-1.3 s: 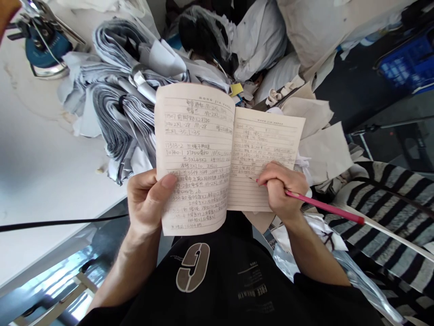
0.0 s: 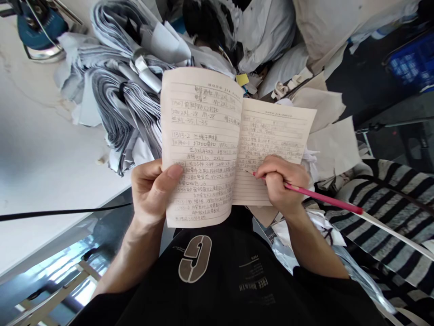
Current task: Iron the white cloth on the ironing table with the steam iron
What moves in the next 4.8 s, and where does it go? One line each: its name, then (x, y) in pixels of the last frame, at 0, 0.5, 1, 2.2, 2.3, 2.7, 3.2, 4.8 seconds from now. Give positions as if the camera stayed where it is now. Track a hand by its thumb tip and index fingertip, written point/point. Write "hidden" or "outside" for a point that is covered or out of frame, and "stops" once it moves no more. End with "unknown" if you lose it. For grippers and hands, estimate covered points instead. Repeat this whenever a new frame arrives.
pink pen: (313, 195) (310, 194) (312, 195) (313, 195) (314, 195) (323, 195) (329, 193) hidden
right hand: (270, 171)/(257, 185) (269, 171)/(256, 185) (269, 171)/(257, 184) (271, 171)/(259, 183) (271, 171)/(258, 183) (277, 173)/(265, 184) (282, 172)/(272, 182) unknown

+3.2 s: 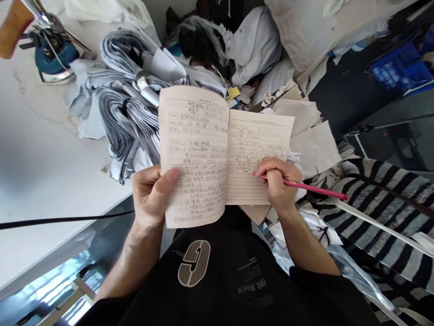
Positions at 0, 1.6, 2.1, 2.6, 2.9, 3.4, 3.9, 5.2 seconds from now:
brown-covered notebook: (226, 157) (20, 312) outside outside outside outside (318, 275) (302, 255)
pink pen: (305, 187) hidden hidden outside outside outside (300, 282) hidden
translucent plastic bag: (353, 273) (353, 273) (353, 273) (353, 273) (353, 273) (343, 317) outside outside
left hand: (178, 171)/(167, 198) outside/(52, 234) (79, 177)/(82, 173) outside/(182, 312) outside (354, 292)/(373, 278) (390, 301)/(370, 291) (359, 280)/(347, 274)

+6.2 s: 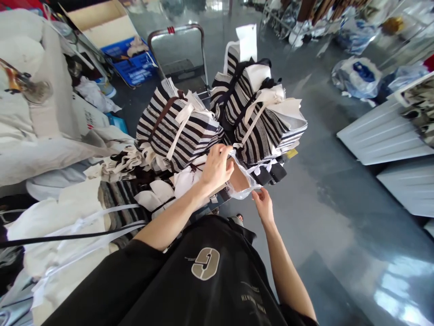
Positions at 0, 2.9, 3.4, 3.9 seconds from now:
translucent plastic bag: (239, 178) (350, 37) (298, 23) outside
left hand: (229, 161)/(232, 149) (365, 8)/(361, 14) outside outside

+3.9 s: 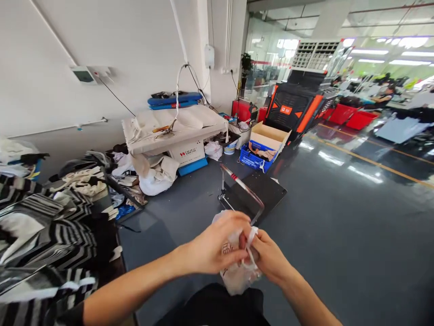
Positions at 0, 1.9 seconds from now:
translucent plastic bag: (235, 254) (231, 110)
left hand: (247, 263)/(255, 241) (235, 109)/(237, 105)
right hand: (243, 230)/(243, 246) (236, 105)/(234, 109)

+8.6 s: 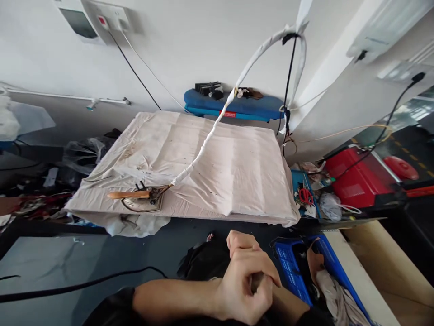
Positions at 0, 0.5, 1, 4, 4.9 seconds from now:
left hand: (271, 280)/(278, 293) (331, 314)/outside (361, 211)/(372, 207) outside unknown

